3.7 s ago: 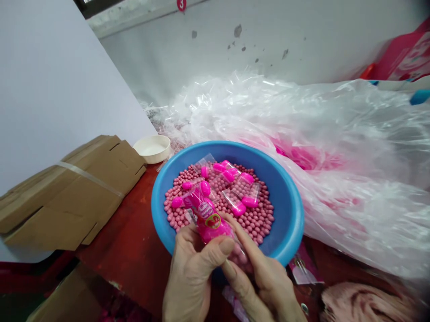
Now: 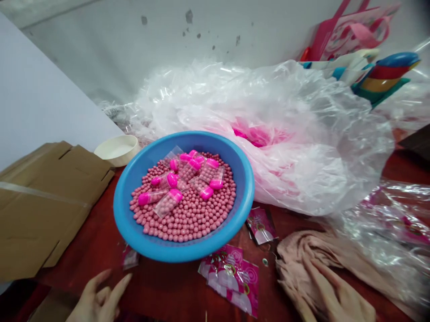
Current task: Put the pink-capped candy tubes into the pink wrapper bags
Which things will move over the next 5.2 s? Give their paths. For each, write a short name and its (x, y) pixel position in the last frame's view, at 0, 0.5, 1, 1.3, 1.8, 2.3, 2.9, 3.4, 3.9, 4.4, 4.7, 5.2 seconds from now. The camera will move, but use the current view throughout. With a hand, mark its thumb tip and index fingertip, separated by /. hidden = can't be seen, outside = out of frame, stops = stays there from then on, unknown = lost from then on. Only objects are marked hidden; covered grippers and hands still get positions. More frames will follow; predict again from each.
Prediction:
pink printed wrapper bag: (230, 273) (230, 273) (223, 270) (225, 271) (236, 279) (187, 253) (167, 193) (168, 194) (165, 193) (168, 195) (168, 194) (182, 190)
pink-capped candy tube: hidden hidden hidden hidden hidden hidden (183, 170) (191, 181) (179, 214) (174, 215) (175, 214) (180, 213)

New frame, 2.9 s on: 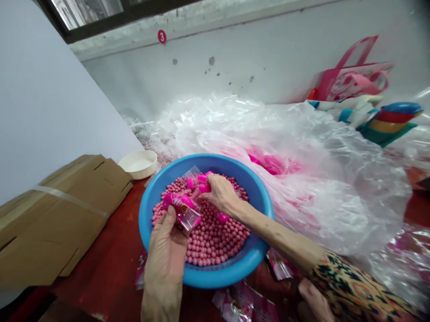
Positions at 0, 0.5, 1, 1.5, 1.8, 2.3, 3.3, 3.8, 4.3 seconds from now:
pink printed wrapper bag: (183, 211) (183, 212) (182, 211) (185, 213) (185, 212) (198, 209) (192, 221) stops
pink-capped candy tube: (202, 191) (216, 205) (207, 237) (203, 237) (203, 237) (207, 236) (218, 245) (214, 237) (213, 238)
left hand: (175, 205)/(175, 200) (171, 205)/(172, 201) (171, 204)/(176, 204) (170, 206)/(175, 206) (173, 206)/(176, 209) (201, 215)/(187, 204) (205, 232)/(196, 207) (205, 226)/(209, 216) (215, 235)/(215, 219)
right hand: (200, 191)/(201, 183) (210, 188)/(209, 199) (202, 228)/(203, 217) (202, 227)/(204, 218) (201, 229)/(204, 216) (206, 233)/(215, 206) (214, 252)/(204, 235) (215, 253)/(211, 232) (218, 247)/(203, 235)

